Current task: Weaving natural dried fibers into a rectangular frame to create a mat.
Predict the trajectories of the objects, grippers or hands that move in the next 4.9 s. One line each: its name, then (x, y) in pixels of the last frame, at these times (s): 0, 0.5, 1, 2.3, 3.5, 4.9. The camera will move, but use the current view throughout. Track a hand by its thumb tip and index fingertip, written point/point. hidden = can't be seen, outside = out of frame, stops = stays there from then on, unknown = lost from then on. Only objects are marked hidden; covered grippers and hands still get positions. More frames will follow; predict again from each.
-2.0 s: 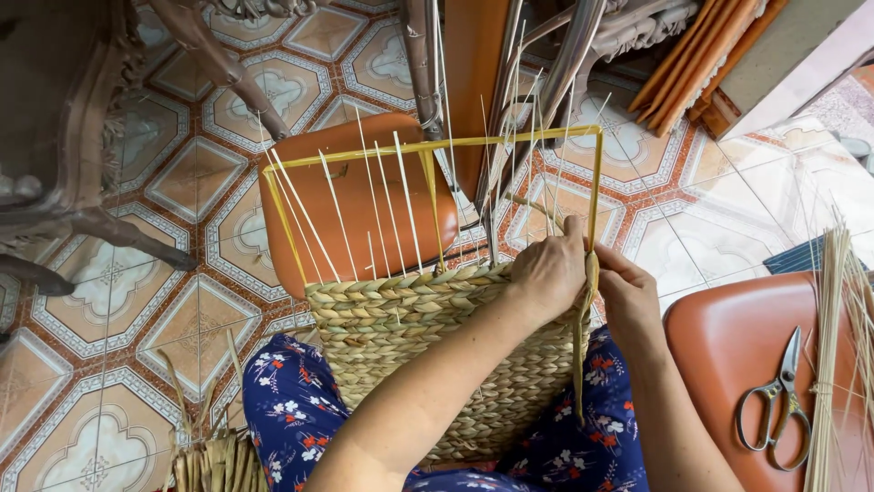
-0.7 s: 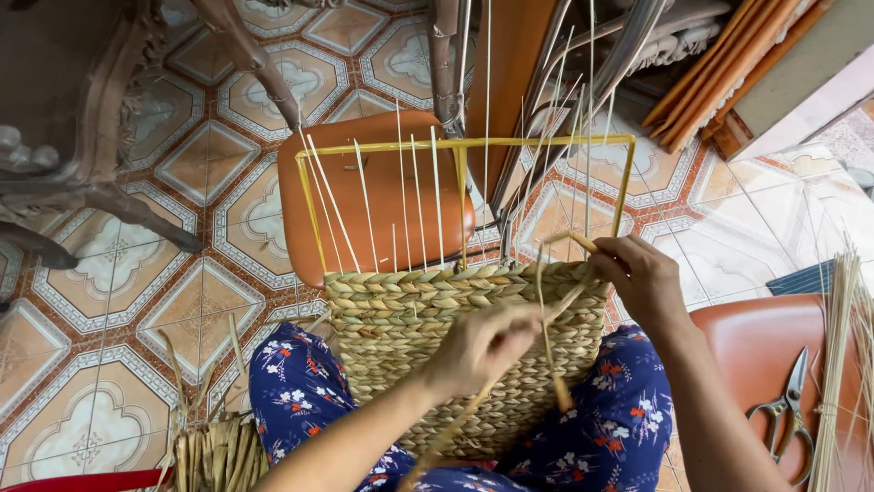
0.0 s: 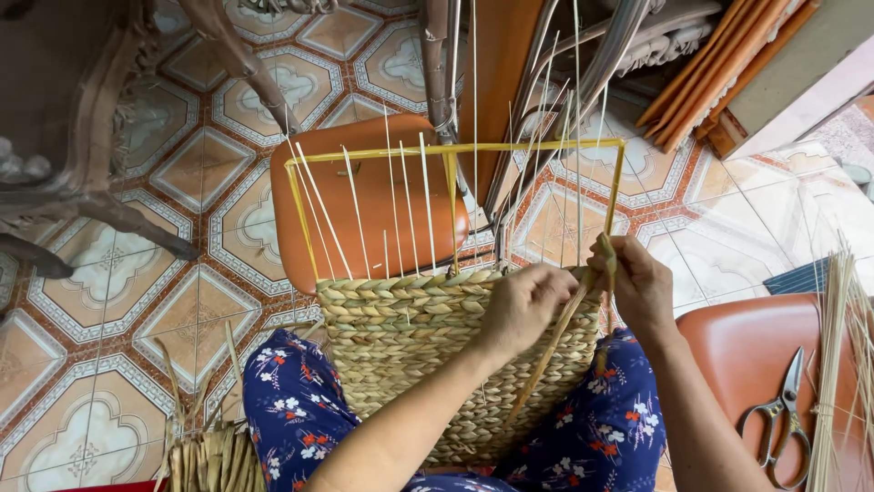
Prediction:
tan dried fiber strand: (553, 342) (569, 370) (558, 357) (536, 267) (527, 266) (446, 273)
short dried fiber strand: (608, 260) (617, 282) (542, 270) hidden hidden hidden
left hand: (572, 284)/(576, 289) (616, 278)/(608, 277) (509, 276)/(507, 266) (571, 229)/(573, 234) (526, 277)/(523, 268) (504, 281)/(530, 253)
right hand: (604, 255)/(596, 247) (608, 251)/(604, 241) (597, 253)/(592, 247) (587, 245)/(581, 238) (551, 274)/(547, 246) (573, 243)/(569, 241)

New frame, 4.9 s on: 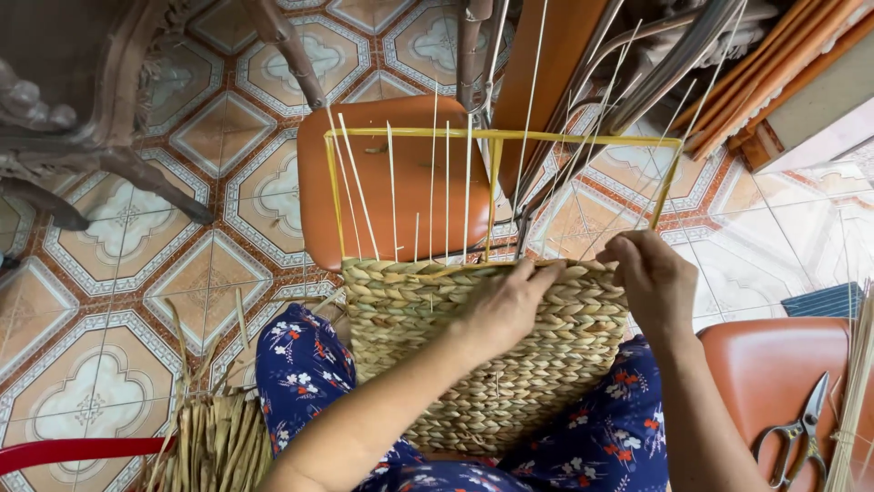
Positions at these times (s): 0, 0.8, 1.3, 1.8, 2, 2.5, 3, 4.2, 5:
tan dried fiber strand: (471, 269) (614, 202) (531, 288) (445, 312) (444, 305) (527, 238) (493, 359) (474, 215) (426, 292)
left hand: (530, 283)/(560, 255) (576, 235)/(573, 238) (517, 264)/(518, 252) (519, 290)/(534, 261) (527, 298)/(526, 266) (553, 280)/(528, 267) (559, 278)/(559, 276) (526, 269)/(508, 253) (509, 274)/(507, 247)
right hand: (606, 249)/(601, 246) (580, 247)/(579, 243) (568, 261)/(563, 253) (590, 249)/(587, 249) (571, 261)/(562, 247) (552, 258)/(550, 248) (561, 250)/(558, 242) (535, 253)/(536, 245) (536, 260)/(529, 252)

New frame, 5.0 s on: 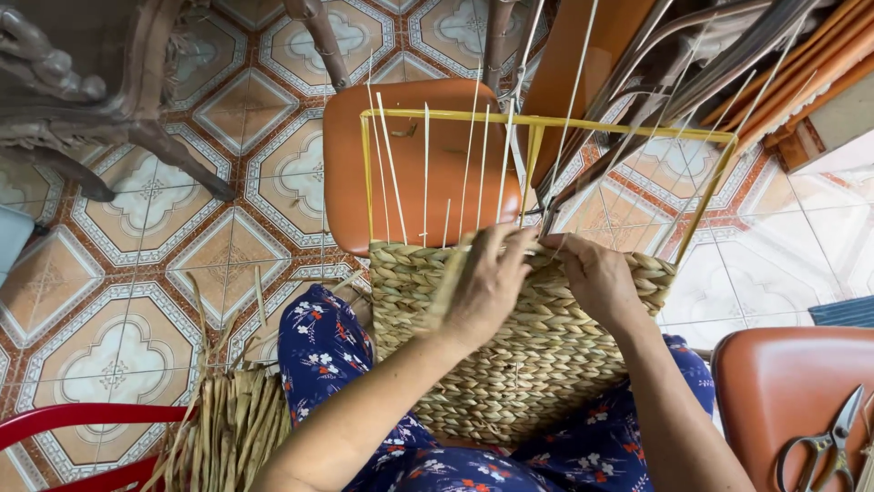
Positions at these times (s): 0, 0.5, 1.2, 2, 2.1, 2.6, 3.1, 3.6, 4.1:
woven mat on yellow rectangular frame: (516, 290) (520, 287) (517, 295) (522, 292) (523, 294) (546, 280) (563, 268) (566, 280) (527, 296)
tan dried fiber strand: (451, 280) (424, 268) (562, 200) (513, 279) (510, 282) (506, 283) (506, 283) (506, 283) hidden
long pale green fiber strand: hidden hidden hidden hidden hidden hidden (221, 363) (145, 339) (293, 291)
left hand: (537, 267)/(537, 239) (511, 274)/(525, 246) (550, 243)/(553, 223) (500, 256)/(485, 254) (485, 258)/(476, 264) (307, 304)/(302, 288) (235, 371)/(230, 374) (119, 296)/(124, 289) (495, 290)/(509, 268)
right hand: (563, 254)/(556, 246) (575, 245)/(574, 235) (559, 249)/(561, 239) (546, 255)/(549, 244) (552, 249)/(554, 243) (575, 274)/(580, 247) (596, 275)/(587, 275) (598, 285)/(599, 264) (568, 255)/(573, 236)

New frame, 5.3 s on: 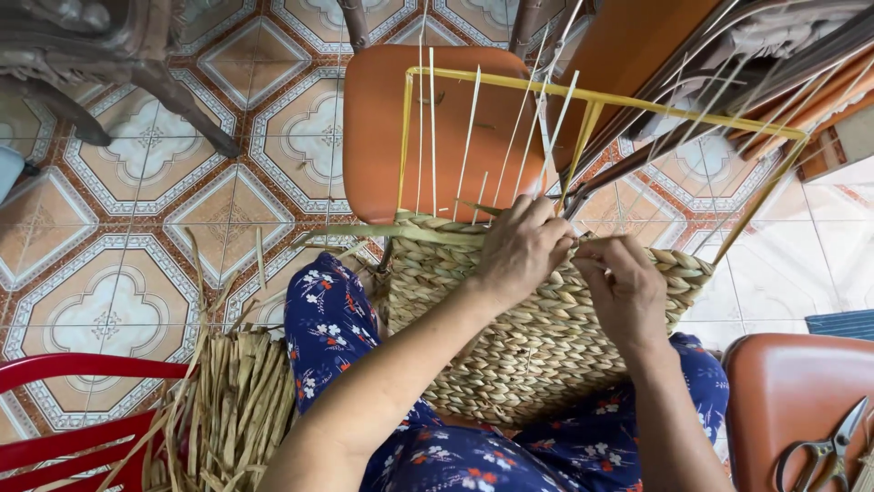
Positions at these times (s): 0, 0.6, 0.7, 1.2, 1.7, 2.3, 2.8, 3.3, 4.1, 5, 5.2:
short dried fiber strand: (485, 209) (528, 217) (536, 219) (476, 215) (501, 240) (443, 216) hidden hidden hidden (493, 208) (491, 228)
long pale green fiber strand: (403, 234) (387, 260) (441, 257) (406, 273) (456, 274) (405, 275) (411, 187) (393, 165) (364, 243) (374, 273) (373, 273)
left hand: (570, 237)/(561, 231) (525, 232)/(518, 233) (512, 197)/(525, 210) (551, 211)/(554, 163) (462, 227)/(471, 230) (515, 263)/(532, 231) (527, 235)/(516, 220) (539, 220)/(537, 191) (494, 234)/(496, 226) (520, 249)/(518, 235) (492, 234)/(484, 211)
right hand: (583, 256)/(588, 249) (567, 239)/(566, 225) (553, 239)/(555, 224) (563, 226)/(566, 225) (567, 232)/(566, 210) (582, 228)/(579, 209) (542, 232)/(545, 222) (551, 231)/(544, 217) (538, 236)/(541, 218) (531, 229)/(524, 218) (521, 236)/(521, 222)

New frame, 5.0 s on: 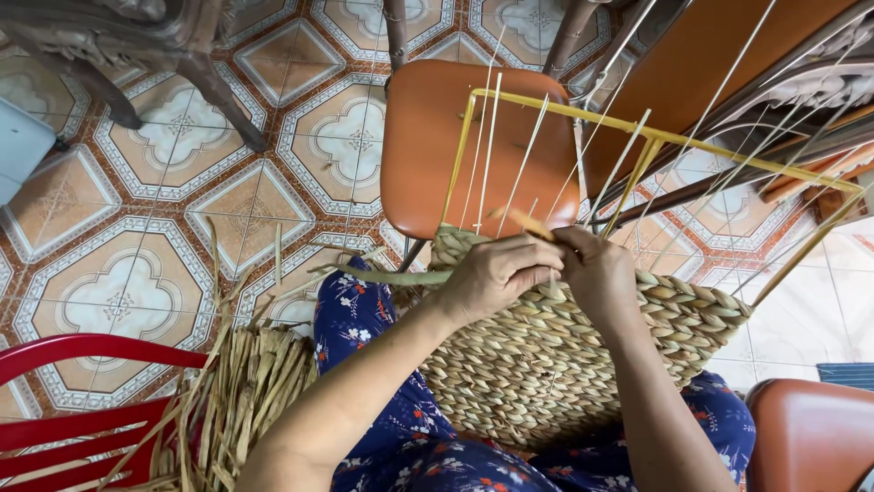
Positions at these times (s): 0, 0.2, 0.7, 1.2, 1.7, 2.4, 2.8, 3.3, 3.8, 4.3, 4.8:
short dried fiber strand: (526, 223) (525, 242) (533, 249) hidden hidden hidden (525, 254) (548, 312) (537, 302) (523, 267) (508, 227)
long pale green fiber strand: (403, 277) (403, 278) (404, 275) (400, 251) (402, 210) (477, 298) (373, 208) (407, 288) (383, 250) stops
left hand: (559, 266)/(557, 252) (527, 248)/(522, 225) (522, 276)/(511, 250) (506, 240)/(514, 240) (523, 242)/(511, 235) (499, 189)/(530, 200) (520, 243)/(519, 237) (531, 265)/(532, 257) (490, 251)/(473, 251) (500, 272)/(495, 275) (514, 260)/(499, 246)
right hand: (562, 247)/(556, 235) (552, 252)/(553, 238) (551, 245)/(561, 241) (564, 239)/(567, 218) (532, 247)/(535, 234) (545, 235)/(542, 229) (544, 237)/(549, 234) (544, 235)/(539, 229) (537, 242)/(542, 239) (565, 246)/(561, 237) (532, 242)/(533, 236)

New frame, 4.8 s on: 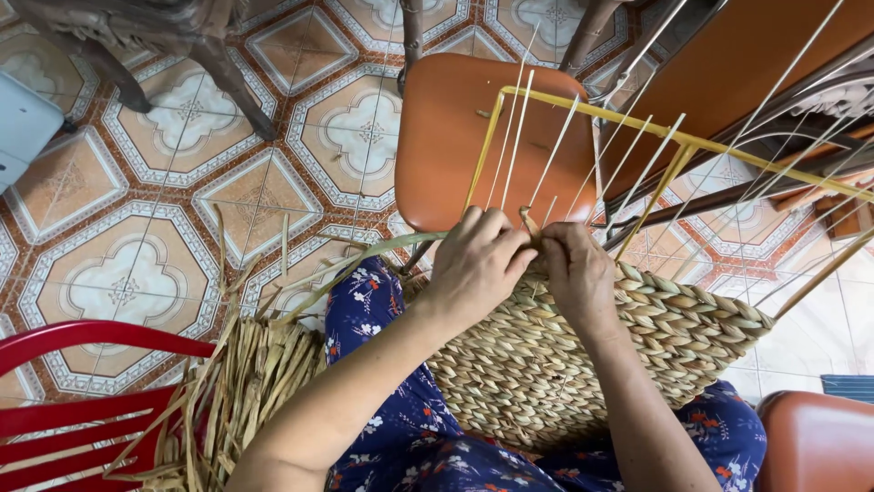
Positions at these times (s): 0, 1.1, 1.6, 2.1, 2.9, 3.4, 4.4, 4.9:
woven mat on yellow rectangular frame: (595, 297) (599, 292) (598, 293) (601, 294) (600, 296) (608, 282) (621, 282) (601, 302)
short dried fiber strand: (529, 223) hidden (548, 212) (556, 215) hidden hidden hidden hidden
long pale green fiber strand: (396, 242) (408, 229) (384, 270) (400, 249) (454, 258) (441, 246) (441, 246) (383, 275)
long golden fiber strand: hidden hidden hidden hidden hidden hidden (157, 180) (599, 138)
left hand: (535, 256)/(520, 242) (510, 261)/(510, 250) (536, 215)/(534, 221) (544, 216)/(552, 209) (454, 227)/(441, 221) (285, 293)/(285, 294) (171, 132)/(166, 123) (528, 246)/(525, 234)
right hand: (551, 239)/(552, 232) (567, 247)/(571, 234) (548, 241)/(550, 233) (555, 239)/(556, 230) (550, 233)/(552, 223) (582, 248)/(577, 243) (594, 256)/(585, 252) (552, 242)/(559, 233)

